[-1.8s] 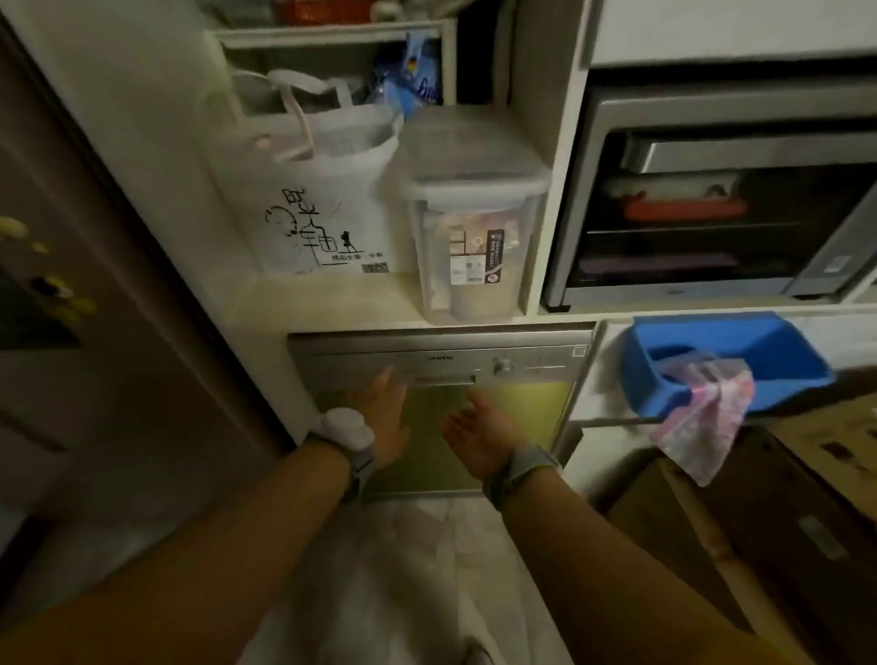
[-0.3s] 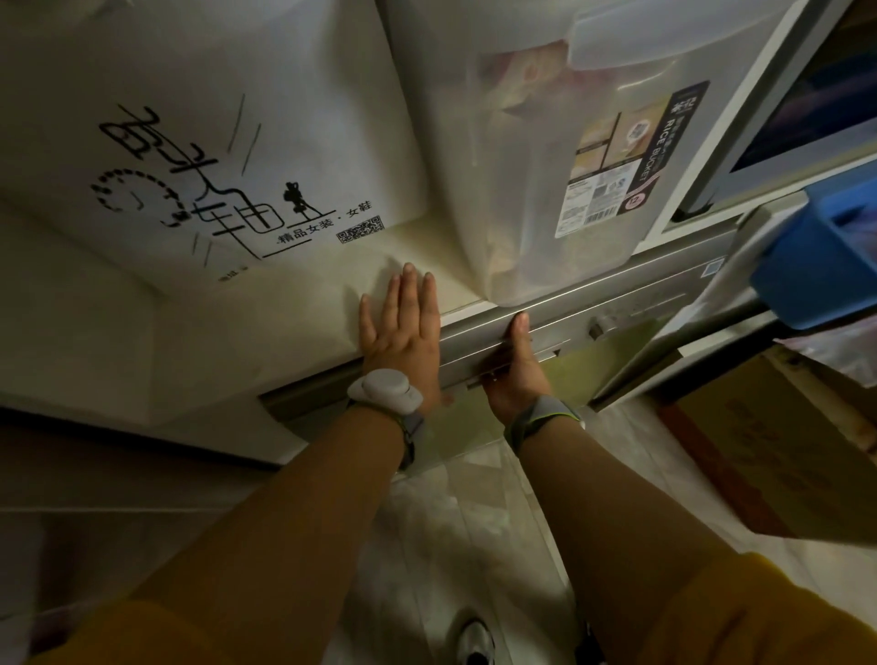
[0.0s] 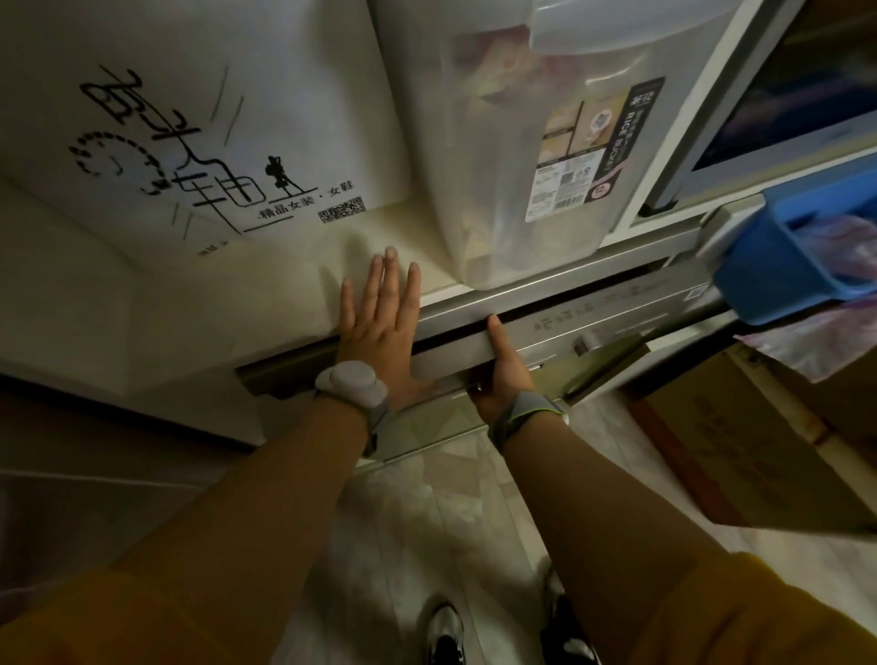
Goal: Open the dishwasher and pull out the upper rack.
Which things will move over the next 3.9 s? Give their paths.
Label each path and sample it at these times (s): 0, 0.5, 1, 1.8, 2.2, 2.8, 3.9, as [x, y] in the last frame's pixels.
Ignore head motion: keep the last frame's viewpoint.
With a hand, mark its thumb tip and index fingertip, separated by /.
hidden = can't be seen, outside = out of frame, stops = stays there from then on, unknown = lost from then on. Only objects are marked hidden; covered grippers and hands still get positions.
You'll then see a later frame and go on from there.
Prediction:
dishwasher door: [500, 377] [523, 452] [562, 531] [544, 547] [528, 535] [527, 536] [504, 568]
left hand: [450, 367]/[407, 268] [485, 527]/[456, 442] outside/[506, 572] outside outside outside [403, 425]/[390, 378]
right hand: [482, 317]/[476, 333] [534, 425]/[557, 464] [565, 618]/[568, 553] outside outside/[578, 662] outside [472, 422]/[479, 386]

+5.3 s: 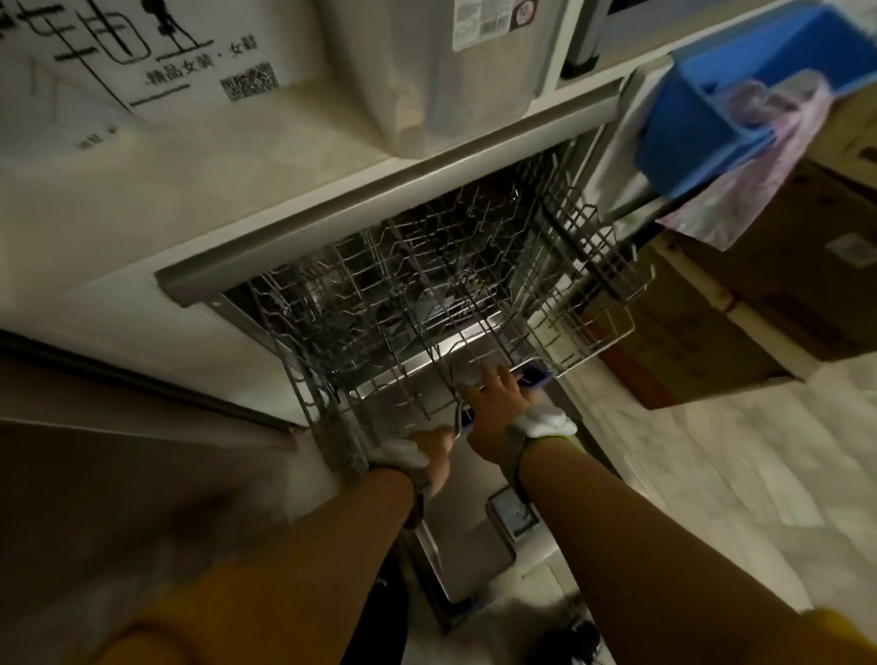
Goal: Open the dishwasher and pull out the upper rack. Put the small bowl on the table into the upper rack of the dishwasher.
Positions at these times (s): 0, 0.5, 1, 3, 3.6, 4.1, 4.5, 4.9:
upper wire dish rack: [438, 315] [491, 375] [511, 402] [633, 422] outside hidden hidden hidden
right hand: [473, 423]/[454, 374] [507, 517]/[485, 461] [540, 567]/[520, 523] [755, 473]/[742, 409] outside unknown

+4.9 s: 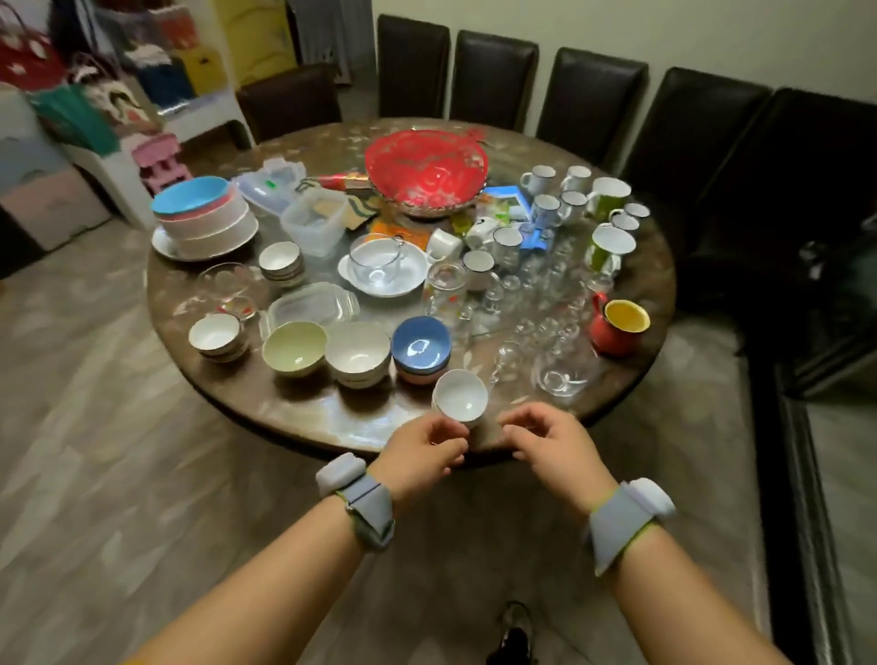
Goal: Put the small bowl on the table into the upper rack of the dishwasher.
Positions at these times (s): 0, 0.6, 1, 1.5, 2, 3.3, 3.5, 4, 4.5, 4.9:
stack of plain white bowls: [460, 398] [468, 399] [464, 403] [461, 406] [458, 398] [276, 358] [197, 341] [190, 323] [222, 337] [225, 340]
left hand: [462, 445]/[467, 437] [459, 389]/[437, 383] [448, 399]/[443, 394] [450, 403]/[442, 395] [451, 401]/[440, 397] [272, 350]/[280, 357] [189, 325]/[198, 334] [184, 301]/[182, 318] [214, 317]/[203, 334] [215, 320]/[197, 339]
right hand: [504, 433]/[500, 427] [501, 401]/[500, 383] [482, 398]/[480, 386] [485, 395]/[478, 388] [477, 397]/[472, 366] [277, 332]/[284, 337] [226, 303]/[235, 308] [239, 308]/[244, 314] [242, 315]/[238, 323] [233, 290]/[243, 308]

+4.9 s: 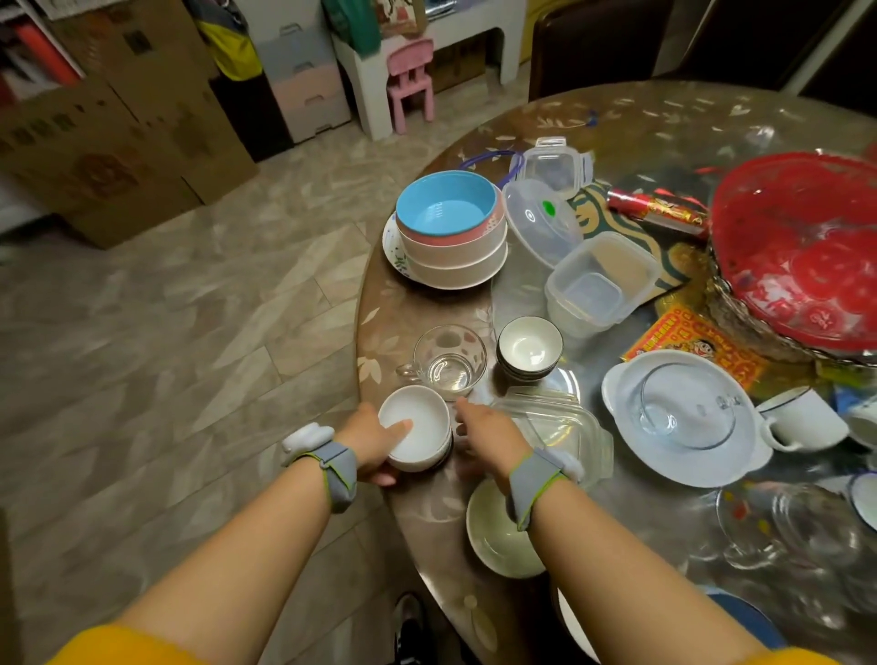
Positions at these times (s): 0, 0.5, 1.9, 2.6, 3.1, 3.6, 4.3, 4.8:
stack of plain white bowls: [414, 426] [415, 427] [425, 462] [376, 443] [278, 568] outside hidden hidden
stack of floral bowls: [430, 463] [433, 461] [446, 429] [428, 423] [332, 551] outside hidden hidden
stack of floral bowls: [529, 350] [530, 349] [509, 415] [506, 385] [456, 436] outside hidden hidden
left hand: [412, 417]/[384, 421] [422, 430]/[419, 430] [429, 455]/[430, 414] [403, 453]/[434, 435] [297, 602]/[362, 526] outside unknown
right hand: [449, 396]/[453, 428] [532, 348]/[546, 348] [528, 423]/[526, 389] [508, 412]/[500, 383] [469, 470]/[468, 405] outside unknown

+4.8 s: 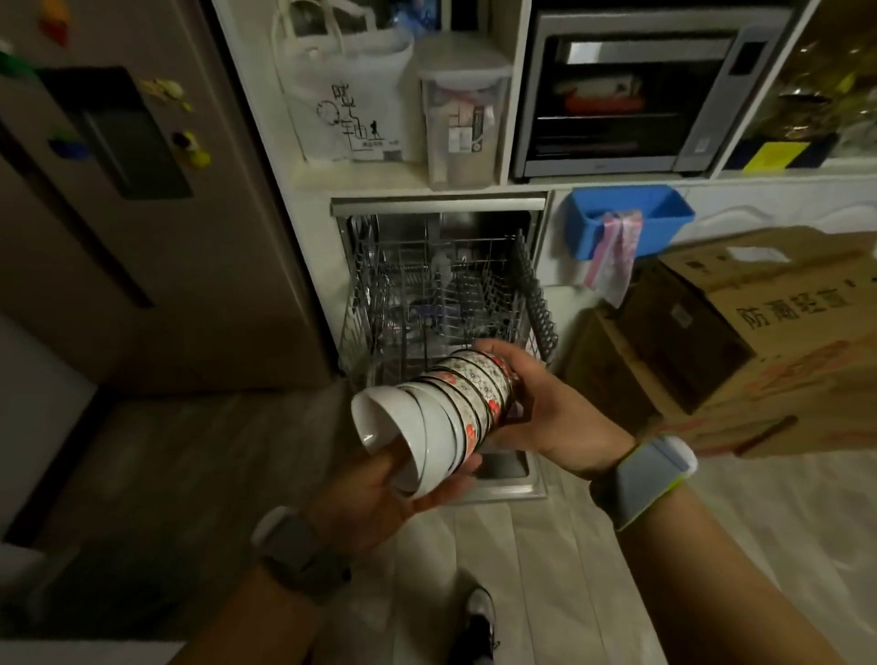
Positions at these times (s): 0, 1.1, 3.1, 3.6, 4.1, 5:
stack of plain white bowls: [406, 436] hidden hidden hidden [432, 253] [429, 252]
stack of floral bowls: [456, 407] hidden hidden hidden [451, 256] [448, 255]
stack of floral bowls: [484, 381] [405, 225] hidden hidden [466, 256] [463, 254]
small floral bowl: hidden hidden [463, 239] [500, 254] [500, 267] [496, 262]
right hand: [491, 444]/[479, 349] [398, 240]/[413, 217] [444, 238]/[464, 229] [492, 237]/[505, 254] [494, 252]/[508, 266] [481, 263]/[491, 264]

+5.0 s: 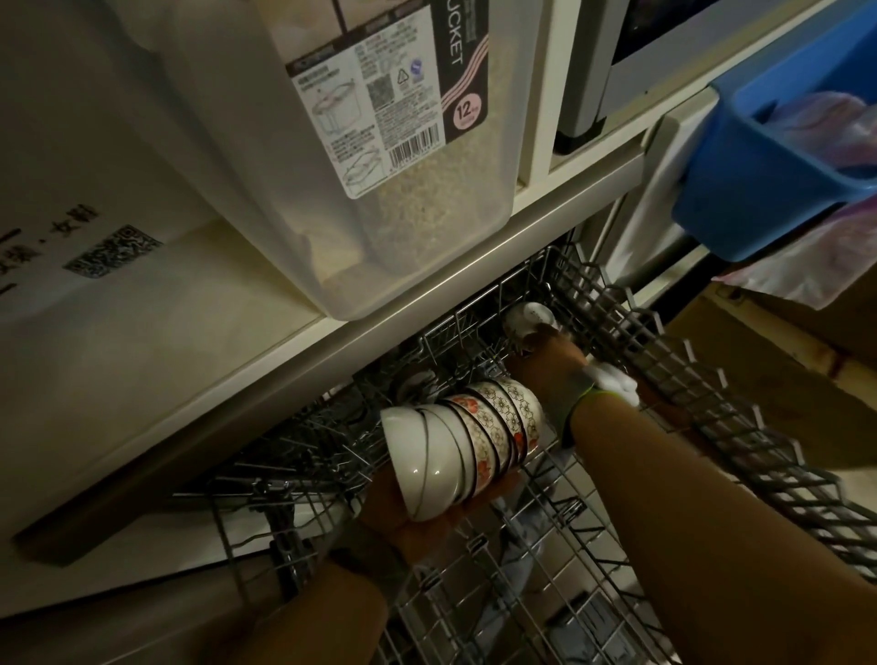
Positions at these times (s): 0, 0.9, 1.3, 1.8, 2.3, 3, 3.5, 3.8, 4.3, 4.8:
stack of plain white bowls: [423, 459] [484, 427] [476, 437] [460, 448] [460, 457] [494, 461] [526, 462] [534, 459] [524, 466] [519, 472]
stack of floral bowls: [476, 439] [540, 416] [530, 421] [513, 433] [513, 443] [549, 448] [583, 452] [591, 448] [581, 457] [579, 464]
stack of floral bowls: [511, 418] [565, 401] [557, 403] [543, 414] [543, 424] [569, 433] [603, 442] [614, 440] [604, 447] [603, 455]
small floral bowl: hidden [594, 375] [589, 360] [569, 352] [572, 366] [590, 373] stops
small floral bowl: hidden hidden hidden hidden hidden [589, 423] [634, 416] [661, 426] [624, 426] [614, 416]
left hand: [437, 440]/[478, 423] [514, 416]/[553, 394] [500, 424]/[528, 402] [478, 420]/[518, 408] [486, 433]/[523, 428] [533, 449]/[560, 423] [564, 463]/[580, 418] [572, 471]/[589, 423] [559, 451]/[590, 433] [566, 466]/[591, 451]
right hand: [509, 353]/[521, 333] [587, 387]/[586, 359] [569, 369]/[597, 343] [556, 337]/[589, 335] [545, 368]/[564, 363] [582, 448]/[569, 415] [638, 452]/[636, 401] [658, 429]/[675, 409] [617, 432]/[624, 407] [603, 414]/[607, 404]

